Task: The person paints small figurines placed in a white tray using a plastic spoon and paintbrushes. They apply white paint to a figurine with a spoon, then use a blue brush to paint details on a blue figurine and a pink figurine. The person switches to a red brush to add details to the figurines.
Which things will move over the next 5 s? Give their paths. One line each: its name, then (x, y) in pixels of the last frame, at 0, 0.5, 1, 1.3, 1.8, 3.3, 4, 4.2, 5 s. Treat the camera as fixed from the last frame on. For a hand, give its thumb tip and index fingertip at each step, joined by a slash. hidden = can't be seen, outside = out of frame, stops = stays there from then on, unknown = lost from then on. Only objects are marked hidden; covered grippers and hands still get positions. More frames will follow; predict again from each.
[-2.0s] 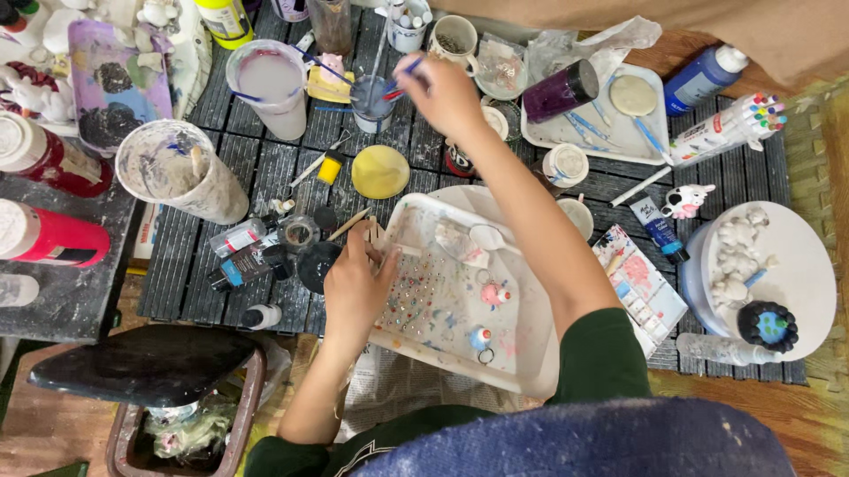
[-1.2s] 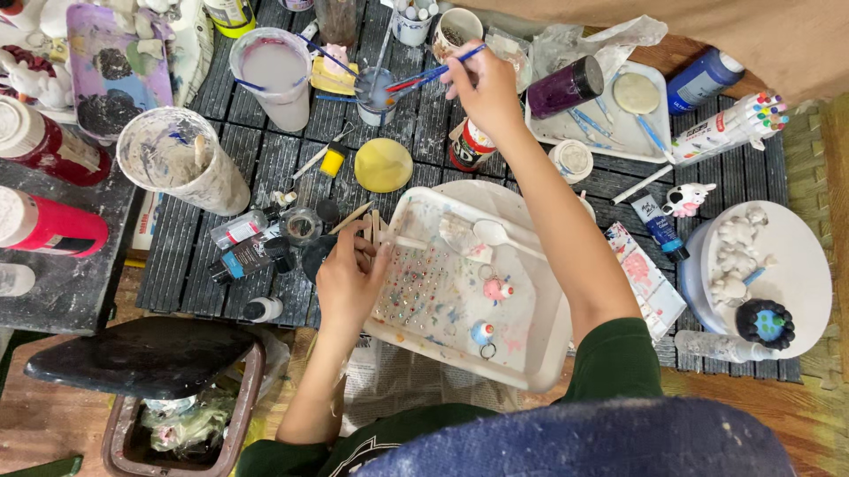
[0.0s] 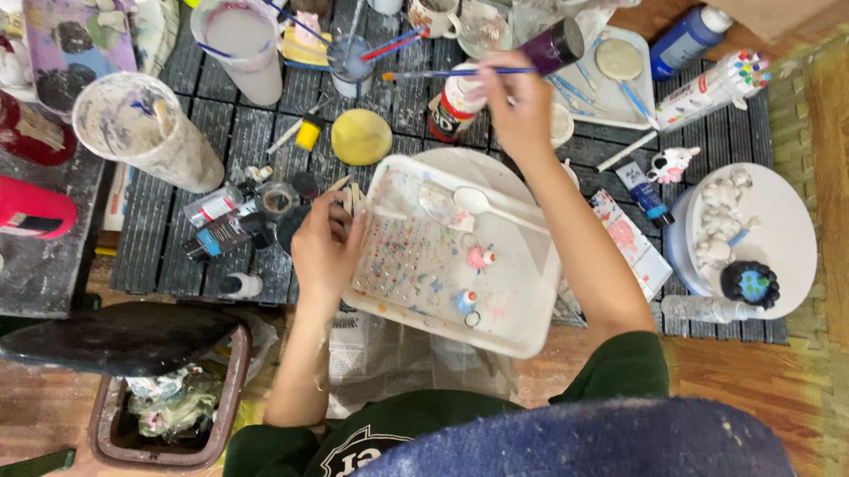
blue paintbrush with orange bristles: (458, 73) (511, 191) (514, 201) (495, 223) (661, 258) (645, 298) (579, 290) (570, 288) (568, 286)
white paint-stained plastic tray: (454, 256) (445, 243) (445, 242) (447, 239) (449, 234) (473, 219) (464, 224) stops
left hand: (363, 214)/(344, 195) (422, 243)/(424, 204) (422, 245)/(425, 208) (420, 242)/(423, 207) (433, 256)/(441, 232) (456, 296)/(455, 276) stops
right hand: (483, 70)/(480, 67) (551, 187)/(549, 182) (542, 202)/(540, 197) (519, 237)/(517, 231) (693, 284)/(695, 279) (678, 306)/(666, 302) (618, 302)/(609, 296) (610, 297)/(601, 291) (606, 294)/(598, 289)

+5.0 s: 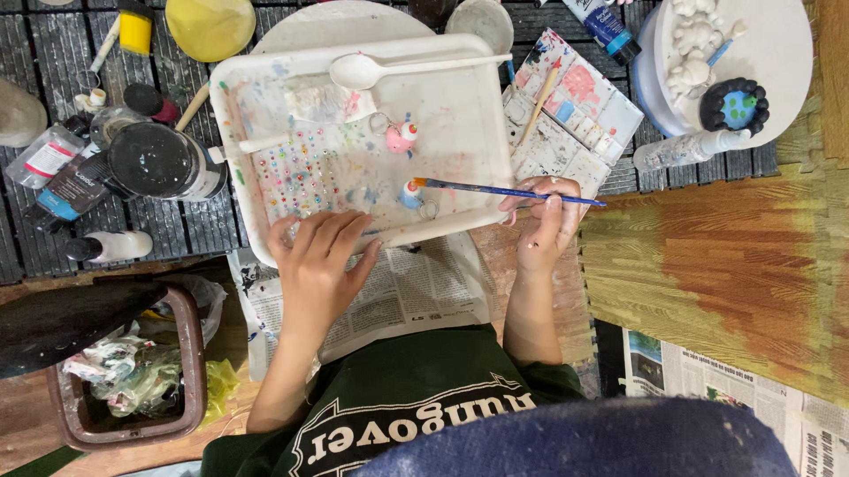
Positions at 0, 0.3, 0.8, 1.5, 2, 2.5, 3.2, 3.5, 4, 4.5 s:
left hand: (373, 240)/(364, 218) (373, 242)/(364, 218) (373, 242)/(364, 218) (374, 239)/(363, 218) (372, 241)/(363, 218) (373, 241)/(362, 218) (372, 242)/(363, 218) (371, 241)/(362, 218) (372, 241)/(361, 218) (399, 263)/(390, 237)

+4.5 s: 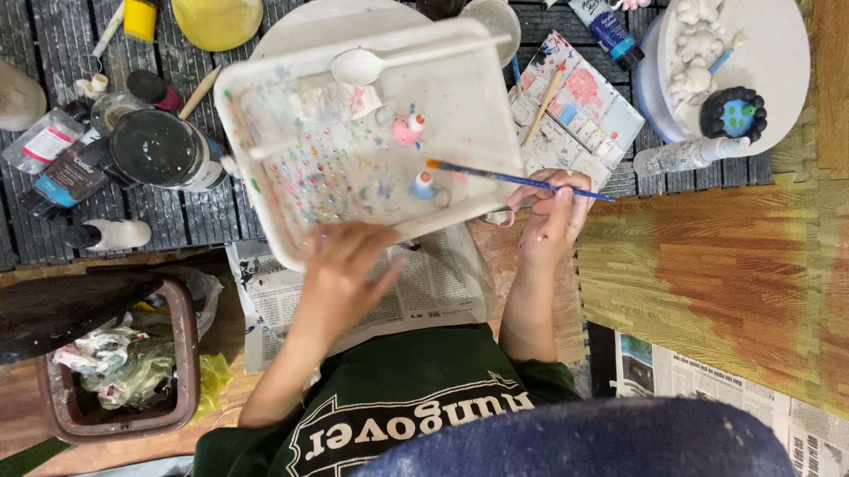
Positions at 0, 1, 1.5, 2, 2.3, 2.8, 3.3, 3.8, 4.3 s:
blue paintbrush with orange bristles: (520, 180) (534, 165) stops
white paint-stained plastic tray: (367, 138) (387, 118) stops
left hand: (403, 259)/(395, 233) (429, 271)/(424, 250) stops
right hand: (566, 187)/(556, 183) (571, 180)/(570, 175) stops

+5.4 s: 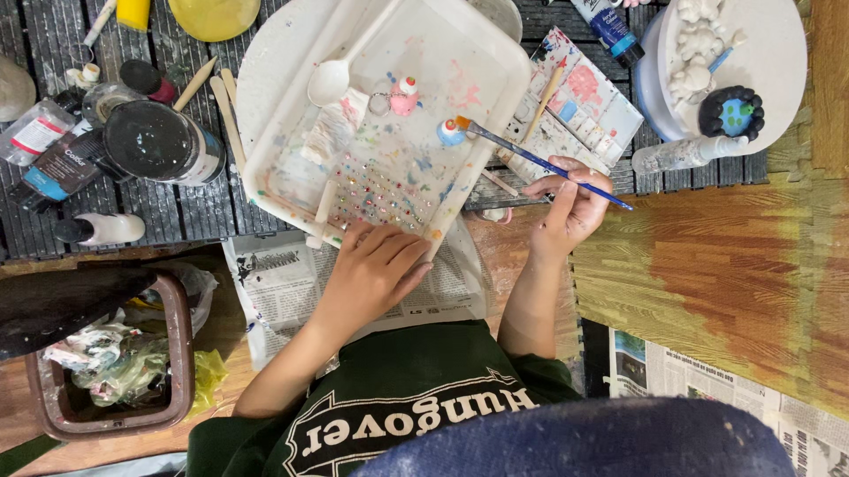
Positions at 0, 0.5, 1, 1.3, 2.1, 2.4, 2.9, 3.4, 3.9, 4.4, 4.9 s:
blue paintbrush with orange bristles: (544, 164) (534, 166) (535, 166) (541, 165) (542, 168) (561, 164) (581, 175) (591, 194) (599, 198) (596, 194) (604, 194)
white paint-stained plastic tray: (386, 114) (386, 113) (386, 114) (386, 113) (385, 114) (384, 117) (374, 132) (367, 136) (358, 126) stops
left hand: (425, 268)/(422, 247) (425, 268)/(422, 247) (424, 268)/(421, 247) (424, 268)/(421, 247) (425, 266)/(420, 247) (414, 269)/(411, 250) (333, 249)/(328, 233) (341, 250)/(337, 236) (308, 236)/(306, 221) (314, 236)/(306, 219) (319, 237)/(311, 220)
right hand: (571, 181)/(577, 175) (560, 182)/(567, 178) (561, 183)/(567, 178) (567, 183)/(575, 178) (567, 185)/(574, 181) (591, 185)/(596, 178) (620, 187)/(616, 178) (630, 201)/(625, 192) (626, 210)/(625, 205) (617, 198)/(616, 194) (639, 203)/(636, 197)

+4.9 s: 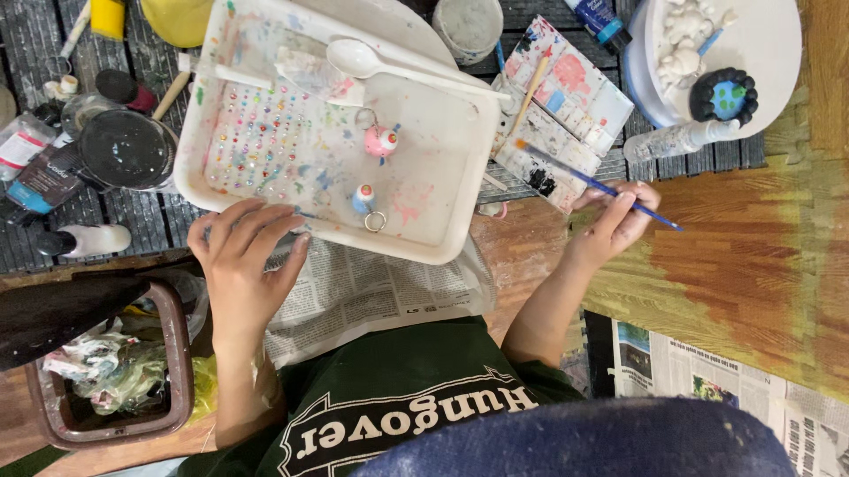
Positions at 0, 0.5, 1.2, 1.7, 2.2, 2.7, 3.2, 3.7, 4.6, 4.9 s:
blue paintbrush with orange bristles: (596, 184) (488, 175) (479, 174) (484, 175) (479, 175) (481, 173) (482, 174) (481, 173) (498, 169) (506, 165)
left hand: (305, 239)/(296, 222) (306, 238)/(295, 222) (307, 239)/(296, 223) (308, 239)/(295, 225) (307, 239)/(294, 225) (307, 240)/(295, 226) (307, 240)/(295, 226) (305, 240)/(295, 226) (308, 242)/(298, 228) (329, 249)/(321, 234)
right hand: (631, 192)/(628, 186) (522, 185)/(515, 179) (516, 187)/(509, 180) (517, 186)/(510, 180) (514, 187)/(508, 179) (515, 185)/(510, 179) (516, 187)/(511, 179) (513, 184)/(510, 176) (530, 179)/(524, 173) (538, 178)/(531, 174)

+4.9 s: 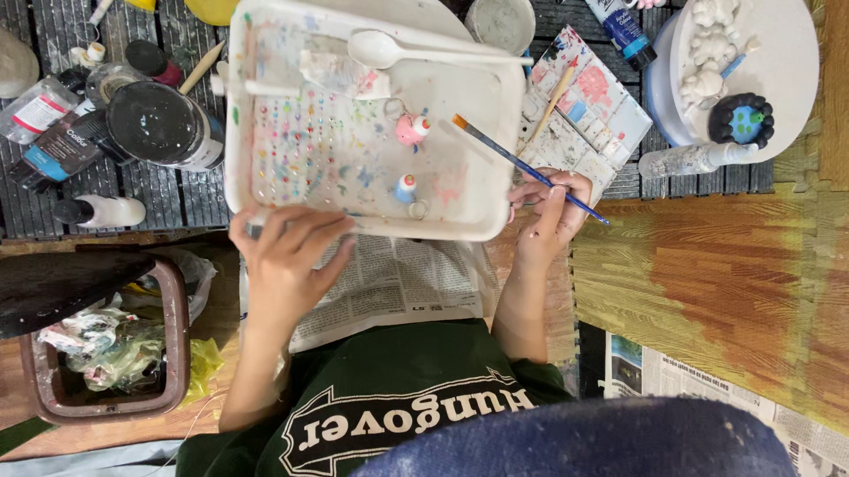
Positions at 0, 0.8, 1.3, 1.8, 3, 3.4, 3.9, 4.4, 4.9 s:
blue paintbrush with orange bristles: (531, 171) (516, 165) (519, 163) (538, 161) (610, 200) (576, 38) outside outside outside
white paint-stained plastic tray: (374, 126) (374, 130) (374, 131) (375, 132) (372, 126) (365, 149) stops
left hand: (352, 239)/(347, 224) (368, 249)/(366, 238) (367, 247)/(365, 238) (364, 245)/(364, 235) (367, 253)/(369, 235) (158, 177)/(139, 161) (212, 158)/(160, 114) (222, 155)/(179, 131) (227, 158)/(189, 136)
right hand: (561, 186)/(555, 182) (542, 180)/(542, 173) (545, 177)/(545, 170) (564, 175)/(563, 170) (628, 238)/(616, 213) (596, 102)/(591, 52) outside outside outside

